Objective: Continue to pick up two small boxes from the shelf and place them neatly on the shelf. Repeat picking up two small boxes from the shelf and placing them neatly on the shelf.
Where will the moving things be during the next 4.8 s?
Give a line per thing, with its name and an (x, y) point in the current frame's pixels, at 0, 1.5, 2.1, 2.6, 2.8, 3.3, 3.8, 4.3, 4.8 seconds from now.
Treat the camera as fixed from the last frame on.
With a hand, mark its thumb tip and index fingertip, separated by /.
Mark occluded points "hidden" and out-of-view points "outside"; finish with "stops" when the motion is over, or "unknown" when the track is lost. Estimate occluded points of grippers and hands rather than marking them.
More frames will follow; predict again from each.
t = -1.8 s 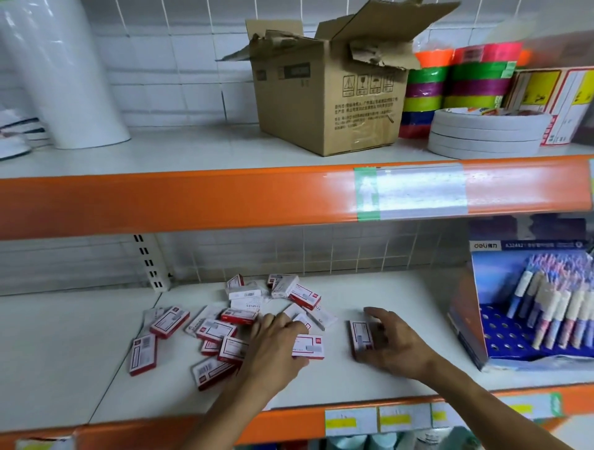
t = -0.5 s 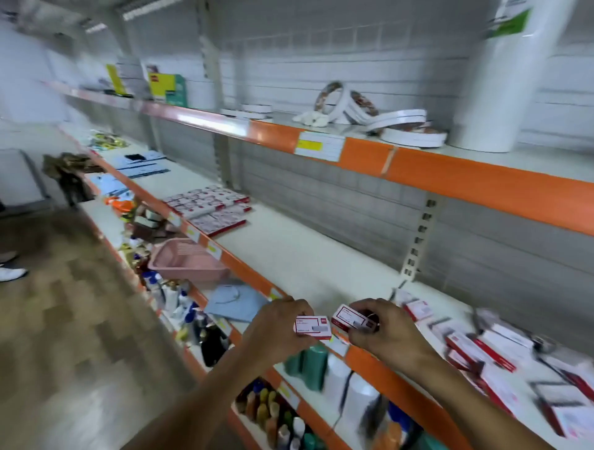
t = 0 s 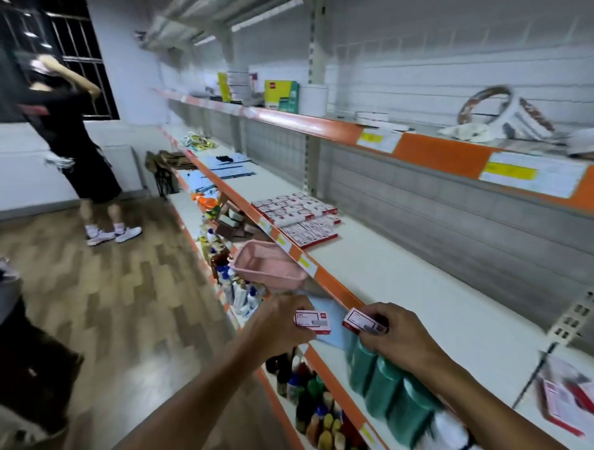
small red and white staple box: (312, 321) (334, 216) (340, 225) (334, 226) stops
small red and white staple box: (365, 322) (349, 218) (358, 219) (358, 225) (347, 223) (340, 221) stops
left hand: (313, 332)/(312, 313) (333, 223)/(341, 214) (344, 225)/(352, 225) (340, 220)/(344, 224) (334, 204)/(338, 208) (322, 207)/(330, 210) (330, 210)/(342, 214) (356, 235)/(363, 243) (370, 283)/(381, 292)
right hand: (366, 341)/(357, 321) (344, 224)/(346, 217) (355, 223)/(358, 227) (350, 227)/(360, 231) (342, 228)/(352, 222) (341, 222)/(341, 218) (349, 223)/(351, 216) (359, 247)/(365, 245) (368, 300)/(385, 299)

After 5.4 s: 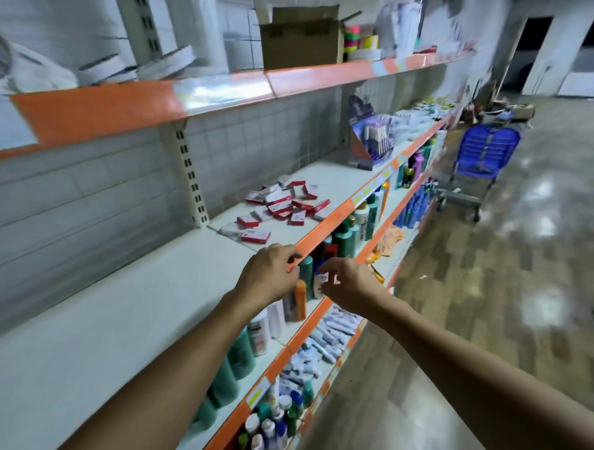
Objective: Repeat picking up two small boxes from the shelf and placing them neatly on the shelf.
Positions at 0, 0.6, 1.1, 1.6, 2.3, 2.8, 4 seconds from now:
small white staple box: hidden hidden hidden hidden (306, 190) (302, 190) (294, 193)
small red and white staple box: hidden hidden (316, 182) (312, 186) (325, 183) (328, 178) (318, 174)
left hand: (298, 264)/(301, 254) (328, 220)/(327, 213) (307, 187)/(308, 183) (298, 195)/(298, 181) (311, 189)/(302, 180) (311, 191)/(297, 182) (301, 196)/(292, 183)
right hand: (326, 284)/(320, 273) (355, 236)/(348, 232) (333, 192)/(333, 185) (309, 194)/(310, 184) (324, 194)/(323, 179) (331, 187)/(321, 175) (323, 186)/(311, 174)

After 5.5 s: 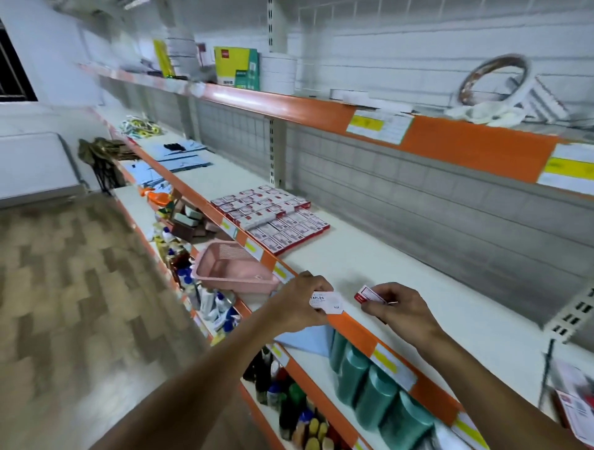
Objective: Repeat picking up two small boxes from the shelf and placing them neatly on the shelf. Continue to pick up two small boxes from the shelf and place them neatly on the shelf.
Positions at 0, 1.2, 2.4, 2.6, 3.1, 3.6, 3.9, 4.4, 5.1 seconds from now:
small white staple box: (327, 302) (296, 256) (289, 259) stops
small red and white staple box: (369, 296) (324, 241) (300, 252) stops
left hand: (322, 313)/(330, 293) (290, 257)/(308, 249) (278, 222)/(286, 227) (282, 223)/(290, 227) (304, 238)/(313, 245) (389, 302)/(403, 315) (474, 390)/(496, 408) outside outside
right hand: (364, 308)/(366, 297) (314, 248)/(322, 241) (295, 252)/(302, 245) (295, 253)/(301, 243) (307, 251)/(317, 248) (402, 332)/(414, 328) outside outside outside

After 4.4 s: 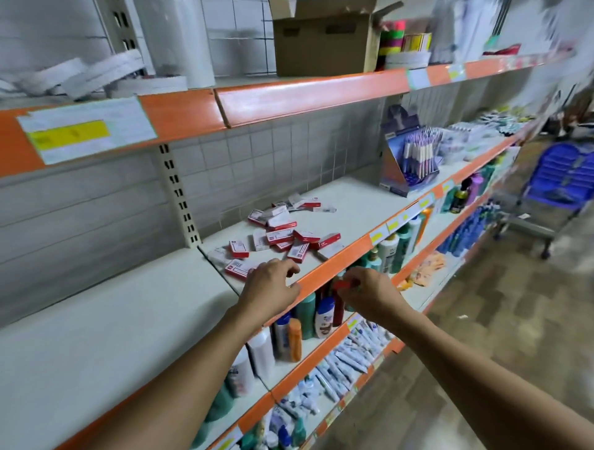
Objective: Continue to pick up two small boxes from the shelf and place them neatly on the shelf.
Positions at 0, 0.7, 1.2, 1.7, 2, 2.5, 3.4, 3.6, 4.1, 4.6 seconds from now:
small red and white staple box: (280, 236) (299, 231) (310, 228) (295, 233) (284, 247) (224, 299) outside outside outside outside
small red and white staple box: (327, 240) (327, 240) (324, 240) (322, 230) (318, 229) (257, 263) outside outside outside outside
left hand: (301, 283)/(299, 268) (312, 232)/(300, 216) (315, 230)/(306, 224) (302, 239)/(287, 228) (292, 251)/(277, 245) (233, 303)/(218, 299) outside outside outside outside
right hand: (344, 288)/(345, 290) (319, 243)/(341, 226) (315, 248)/(322, 230) (316, 242)/(320, 227) (311, 240)/(309, 230) (255, 281)/(248, 269) outside outside outside outside

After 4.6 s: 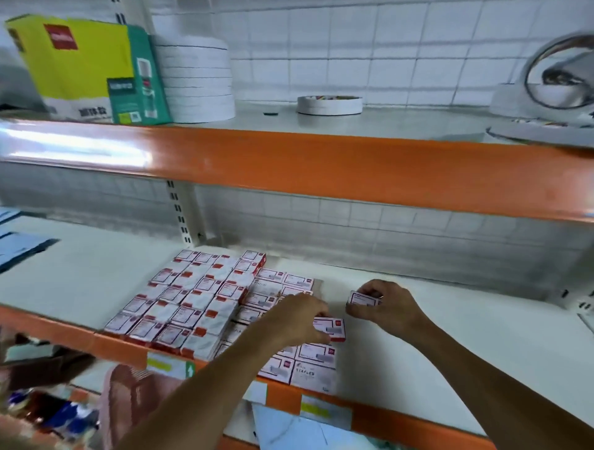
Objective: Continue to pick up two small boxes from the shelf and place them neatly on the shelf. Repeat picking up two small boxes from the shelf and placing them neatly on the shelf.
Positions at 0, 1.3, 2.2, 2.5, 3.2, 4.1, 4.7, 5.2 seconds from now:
small red and white staple box: (364, 301) (321, 315) (325, 317) (325, 317) hidden hidden hidden hidden
left hand: (332, 338)/(331, 313) (287, 296)/(294, 297) (416, 341)/(422, 343) (532, 404)/(545, 393) outside outside outside outside
right hand: (347, 310)/(356, 300) (319, 306)/(315, 304) (452, 358)/(439, 346) outside/(587, 438) outside outside outside outside

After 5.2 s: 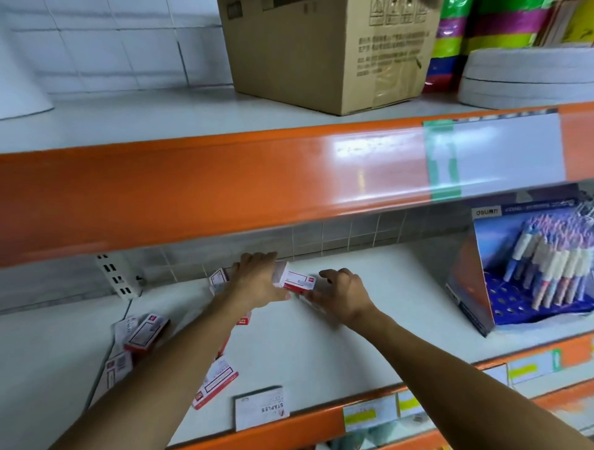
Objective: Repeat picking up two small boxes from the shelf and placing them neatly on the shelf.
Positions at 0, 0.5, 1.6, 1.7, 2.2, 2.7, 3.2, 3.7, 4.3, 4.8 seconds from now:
small white staple box: (279, 273) (271, 266) (246, 274) (245, 278) (233, 307) (217, 318) (156, 338) outside outside outside
small white staple box: (316, 298) (316, 298) (316, 298) (316, 298) (317, 293) (290, 300) (214, 322) outside outside outside
small red and white staple box: (299, 281) (297, 279) (289, 321) (289, 326) (288, 330) (288, 330) hidden hidden hidden hidden
left hand: (290, 293)/(276, 256) (261, 257)/(255, 255) (240, 279)/(235, 270) (238, 285)/(233, 275) (229, 319)/(227, 305) (218, 332)/(214, 304) (159, 358)/(154, 330) outside outside outside
right hand: (306, 289)/(319, 279) (300, 290)/(309, 280) (296, 312)/(295, 302) (296, 315)/(298, 302) (313, 301)/(326, 283) (283, 323)/(283, 294) (201, 346)/(208, 315) outside outside outside

